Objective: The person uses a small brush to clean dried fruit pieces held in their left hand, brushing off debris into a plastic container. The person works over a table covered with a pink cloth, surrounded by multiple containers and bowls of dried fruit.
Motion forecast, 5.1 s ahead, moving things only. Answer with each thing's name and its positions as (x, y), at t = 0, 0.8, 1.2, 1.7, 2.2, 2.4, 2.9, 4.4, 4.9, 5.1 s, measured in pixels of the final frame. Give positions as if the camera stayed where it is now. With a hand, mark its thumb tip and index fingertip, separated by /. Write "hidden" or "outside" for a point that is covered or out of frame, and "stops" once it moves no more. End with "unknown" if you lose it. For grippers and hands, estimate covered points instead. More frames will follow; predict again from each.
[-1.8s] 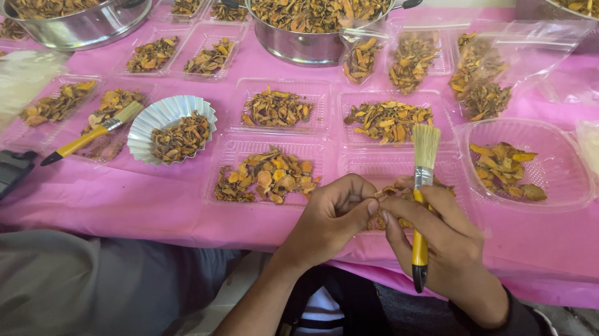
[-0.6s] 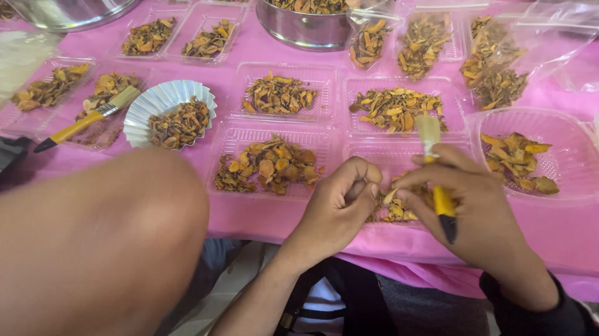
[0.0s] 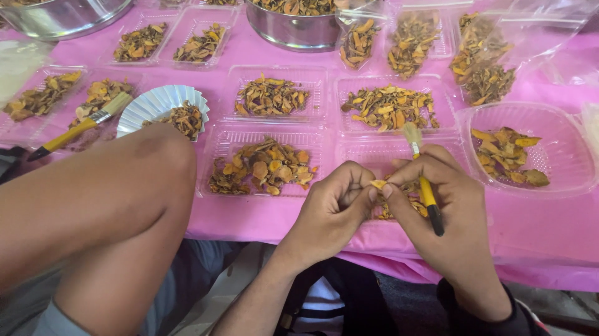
yellow-handled paintbrush: (424, 181) (453, 215) (421, 248) (433, 241) (431, 255) (429, 252) (439, 197) (415, 195) (379, 219) (391, 227)
dried orange fruit slice: (378, 185) (373, 189) (373, 188) (373, 184) (375, 185) (376, 183) (373, 193) (348, 160) (327, 163) (334, 167)
left hand: (378, 191)/(377, 197) (373, 188)/(359, 204) (370, 195)/(360, 203) (371, 194)/(361, 201) (375, 204)/(363, 205) (374, 197)/(364, 205) (377, 197)/(357, 213) (344, 181)/(338, 178) (330, 183)/(318, 186) (331, 180)/(321, 186)
right hand: (387, 189)/(388, 194) (468, 218)/(450, 196) (449, 255)/(412, 243) (434, 281)/(415, 239) (439, 252)/(419, 252) (446, 257)/(416, 251) (410, 215)/(389, 191) (439, 213)/(415, 179) (385, 222)/(365, 207) (401, 232)/(378, 213)

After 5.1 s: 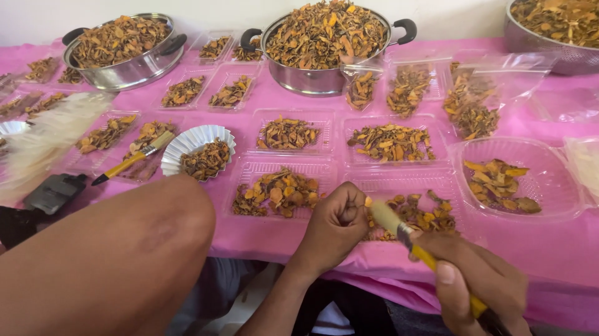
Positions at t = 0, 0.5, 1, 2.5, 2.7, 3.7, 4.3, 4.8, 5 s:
yellow-handled paintbrush: (429, 259) (412, 259) (450, 251) (451, 199) (452, 201) (423, 209) (415, 201) (410, 198) (409, 198)
left hand: (365, 214)/(357, 219) (365, 215)/(358, 217) (365, 211)/(354, 219) (375, 213)/(379, 213) (375, 215)/(380, 216) (379, 223)/(380, 235) (381, 224)/(387, 229) (379, 221)/(379, 230) (380, 223)/(378, 233)
right hand: (439, 263)/(415, 245) (423, 267)/(403, 247) (455, 250)/(422, 233) (421, 230)/(420, 223) (421, 227)/(423, 226) (395, 230)/(392, 212) (392, 212)/(390, 215) (390, 213)/(393, 219) (387, 214)/(392, 220)

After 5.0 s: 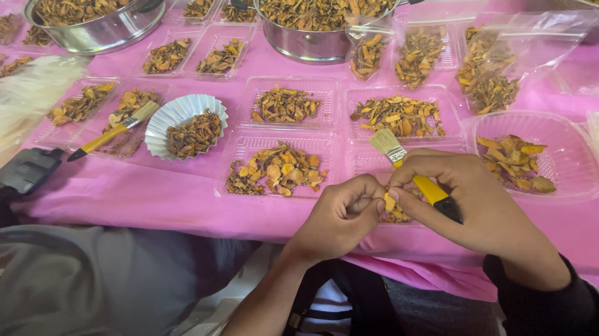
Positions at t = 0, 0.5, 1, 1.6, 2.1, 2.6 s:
yellow-handled paintbrush: (418, 178) (456, 201) (445, 234) (442, 244) (456, 244) (420, 181)
dried orange fruit slice: (389, 201) (381, 191) (381, 186) (379, 183) (381, 185) (381, 197)
left hand: (384, 205)/(382, 215) (377, 199)/(359, 209) (375, 196)/(364, 206) (377, 195)/(367, 203) (376, 194)/(365, 206) (379, 200)/(374, 210)
right hand: (394, 195)/(398, 201) (471, 193)/(439, 174) (467, 249)/(438, 219) (461, 255)/(431, 226) (468, 244)/(434, 231) (396, 199)/(390, 187)

